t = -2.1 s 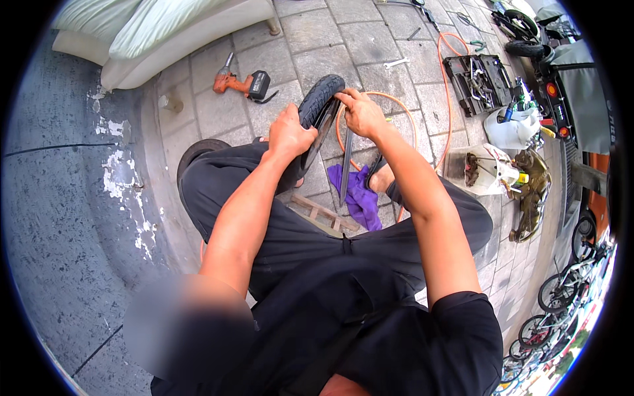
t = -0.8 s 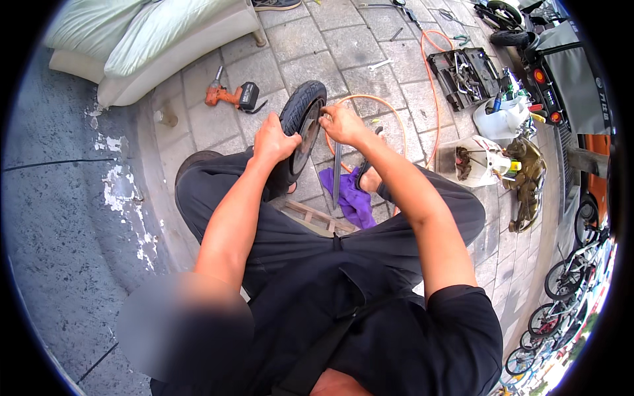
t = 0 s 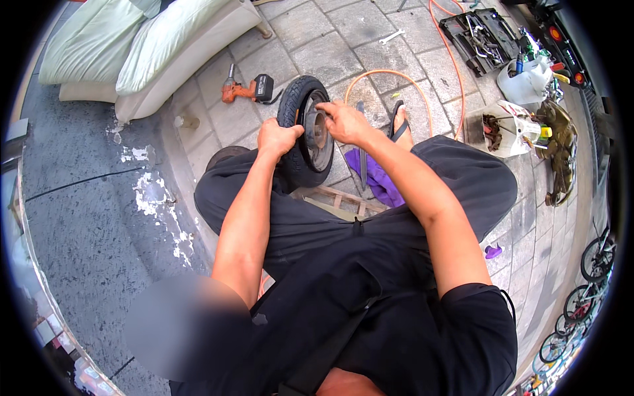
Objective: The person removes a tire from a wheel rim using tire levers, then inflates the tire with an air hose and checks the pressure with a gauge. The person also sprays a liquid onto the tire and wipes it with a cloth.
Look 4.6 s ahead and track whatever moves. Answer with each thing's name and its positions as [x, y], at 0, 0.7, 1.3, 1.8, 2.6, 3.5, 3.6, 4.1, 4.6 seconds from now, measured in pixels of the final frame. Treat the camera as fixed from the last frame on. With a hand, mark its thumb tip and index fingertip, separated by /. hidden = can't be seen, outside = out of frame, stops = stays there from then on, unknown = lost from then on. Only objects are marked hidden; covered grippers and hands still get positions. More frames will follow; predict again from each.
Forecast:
small wheel with black tire: [307, 131] [314, 134] [312, 137] [312, 133] [313, 134] [299, 110] [297, 111] [302, 129] [309, 139]
long metal tire lever: [364, 166] [364, 166] [364, 166] [364, 166] [364, 166] [359, 133] [361, 131] [358, 62] [348, 58]
left hand: [297, 130]/[285, 130] [314, 136]/[297, 131] [311, 138]/[294, 130] [309, 137]/[298, 132] [276, 106]/[278, 126] [259, 83]/[274, 96] [259, 85]/[272, 102] [268, 105]/[272, 120] [281, 113]/[284, 123]
right hand: [327, 121]/[319, 108] [334, 128]/[330, 123] [346, 138]/[337, 136] [345, 150]/[336, 148] [363, 187]/[363, 182] [356, 153]/[368, 152] [359, 151]/[370, 152] [369, 93]/[377, 99] [356, 112]/[364, 101]

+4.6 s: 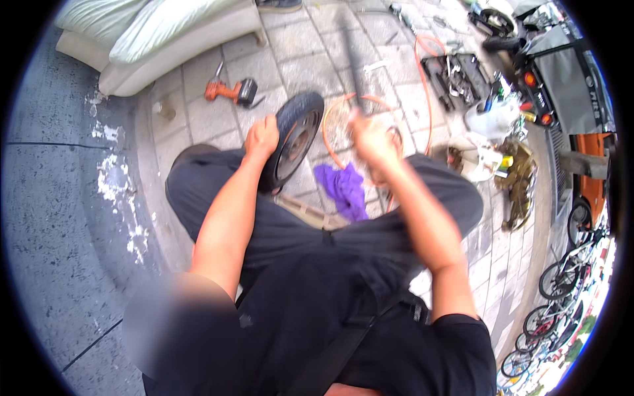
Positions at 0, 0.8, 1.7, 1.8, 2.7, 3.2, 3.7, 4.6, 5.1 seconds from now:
small wheel with black tire: [293, 139] [301, 130] [299, 110] [295, 112] [302, 111] [299, 113] [297, 95] [288, 108] [287, 99]
long metal tire lever: [353, 64] [373, 115] [552, 48] [536, 36] [370, 93] [359, 114] [359, 106] [390, 53] [377, 65]
left hand: [273, 108]/[270, 120] [303, 122]/[290, 113] [282, 129]/[263, 102] [279, 129]/[263, 107] [279, 127]/[266, 107] [295, 107]/[286, 82] [271, 112]/[260, 87] [269, 117]/[259, 101] [262, 118]/[252, 98]
right hand: [353, 112]/[359, 105] [369, 153]/[367, 164] [506, 4]/[479, 19] [472, 29]/[444, 41] [362, 129]/[363, 142] [360, 149]/[358, 161] [355, 141]/[357, 153] [350, 97]/[353, 117] [340, 99]/[345, 110]

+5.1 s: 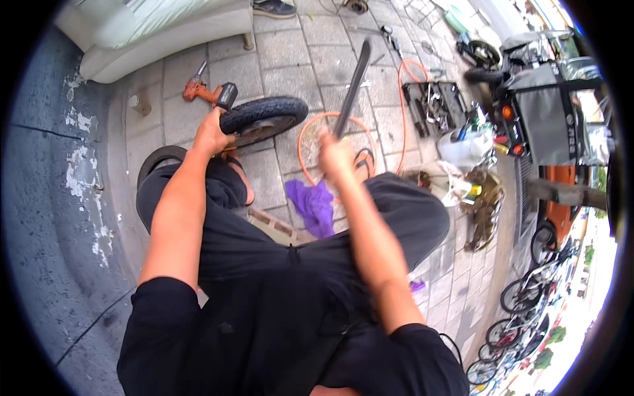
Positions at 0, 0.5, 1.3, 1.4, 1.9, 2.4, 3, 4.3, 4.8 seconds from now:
small wheel with black tire: [263, 121] [263, 126] [265, 110] [264, 108] [245, 137] [262, 127] [261, 131] [307, 105] [304, 91]
long metal tire lever: [353, 91] [324, 128] [312, 78] stops
orange air hose: [403, 124] [403, 124] [403, 124] [403, 124] [403, 124] [403, 124] [403, 124] [403, 124] [404, 110]
left hand: [234, 138]/[226, 115] [230, 141]/[223, 118] [243, 118]/[229, 97] [242, 117]/[228, 96] [227, 145]/[216, 125] [243, 138]/[231, 118] [244, 139]/[231, 118] [276, 131]/[265, 113] [284, 105]/[275, 88]
right hand: [320, 129]/[323, 140] [308, 154]/[303, 164] [307, 132]/[311, 134] [305, 170]/[304, 171] [227, 374]/[223, 366] outside outside [342, 142]/[329, 132] [398, 122]/[400, 124]

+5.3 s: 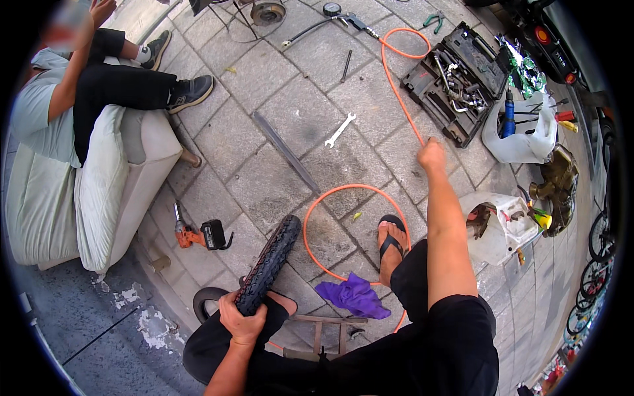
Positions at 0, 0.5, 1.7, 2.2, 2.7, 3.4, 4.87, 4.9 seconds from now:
small wheel with black tire: [267, 265] [268, 289] [278, 339] [266, 337] [257, 342] [256, 340] [240, 286] [241, 286]
orange air hose: [414, 129] [318, 157] [294, 368] [316, 325] [332, 388] hidden [326, 346] [326, 346]
tire inflator with pressure gauge: [342, 16] [335, 28] [336, 186] [344, 141] [347, 139] [374, 207] [392, 179] [392, 180]
left hand: [256, 304]/[239, 295] [261, 318]/[242, 309] [298, 350]/[297, 343] [284, 349]/[281, 338] [276, 353]/[272, 346] [269, 348]/[267, 340] [236, 298]/[209, 282] [237, 299]/[209, 283]
right hand: [423, 151]/[430, 143] [330, 194]/[329, 187] outside [305, 347]/[308, 344] [260, 371]/[274, 360] unknown

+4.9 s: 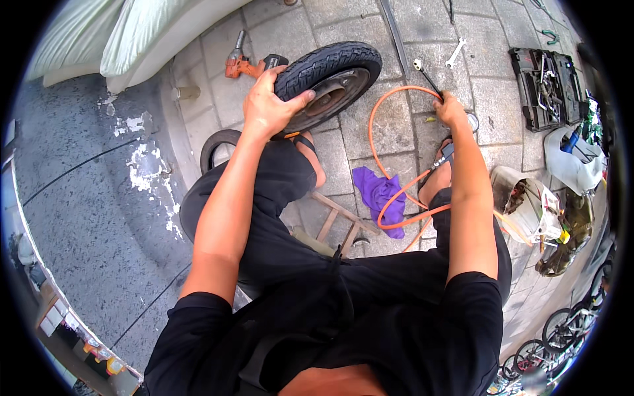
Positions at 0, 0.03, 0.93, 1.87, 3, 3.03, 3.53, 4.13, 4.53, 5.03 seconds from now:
small wheel with black tire: [325, 87] [325, 87] [323, 118] [340, 145] [312, 146] [311, 147] [313, 136] [307, 123] stops
orange air hose: [386, 206] [386, 206] [391, 235] [394, 241] [344, 237] [343, 233] [370, 195] [365, 216] [367, 218] [360, 217]
tire inflator with pressure gauge: [456, 114] [455, 114] [502, 177] [469, 213] [380, 248] [380, 244] [384, 184] [351, 152] [356, 147] [355, 146]
left hand: [312, 97]/[282, 72] [313, 99]/[282, 74] [310, 115]/[278, 90] [318, 128]/[311, 117] [284, 162]/[276, 158] [282, 161]/[271, 157] [301, 99]/[308, 104] [317, 91]/[325, 98] [324, 90]/[325, 100] [326, 91]/[328, 96]
right hand: [437, 102]/[444, 92] [437, 103]/[444, 94] [483, 124]/[476, 114] [469, 221]/[469, 194] [369, 200]/[372, 187] [368, 196]/[371, 184] [363, 133]/[369, 126] [331, 100]/[338, 98] [327, 103]/[338, 104] [319, 89]/[330, 108]

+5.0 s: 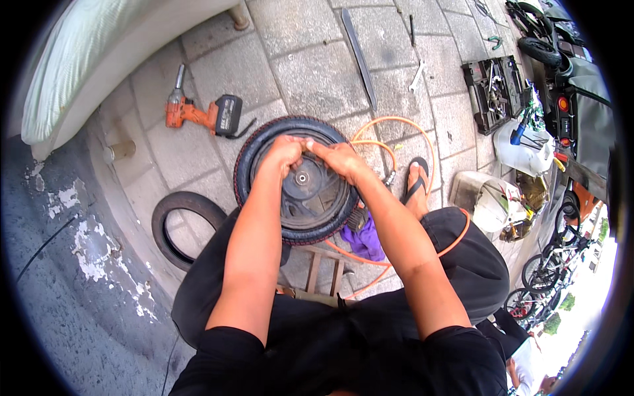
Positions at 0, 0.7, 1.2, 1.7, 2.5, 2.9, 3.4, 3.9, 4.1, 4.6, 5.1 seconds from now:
small wheel with black tire: [297, 179] [302, 180] [295, 180] [311, 187] [336, 251] [333, 256] [327, 249] [338, 260] [339, 258] [328, 249] [320, 235]
orange air hose: [367, 261] [366, 258] [362, 258] [378, 269] [419, 287] [447, 280] [448, 273] [449, 270] [449, 268] [441, 261] [454, 223]
tire inflator with pressure gauge: [362, 203] [362, 207] [359, 210] [365, 224] [398, 269] [386, 265] [382, 258] [384, 254] [383, 251] [369, 249] [365, 233]
left hand: [311, 139]/[313, 145] [312, 138]/[310, 143] [239, 166]/[243, 174] [275, 175]/[241, 187] [335, 258]/[290, 232] [324, 264]/[298, 257] [320, 256]/[290, 245] [336, 267]/[300, 258] [336, 266]/[300, 257] [321, 254]/[283, 247] [317, 252]/[279, 243]
right hand: [309, 142]/[320, 160] [365, 179]/[373, 170] [381, 217]/[388, 200] [386, 210]/[372, 199] [420, 274]/[423, 261] [401, 276]/[403, 266] [401, 268]/[405, 261] [402, 262]/[407, 255] [403, 260]/[408, 252] [393, 254]/[388, 238] [352, 194]/[352, 194]

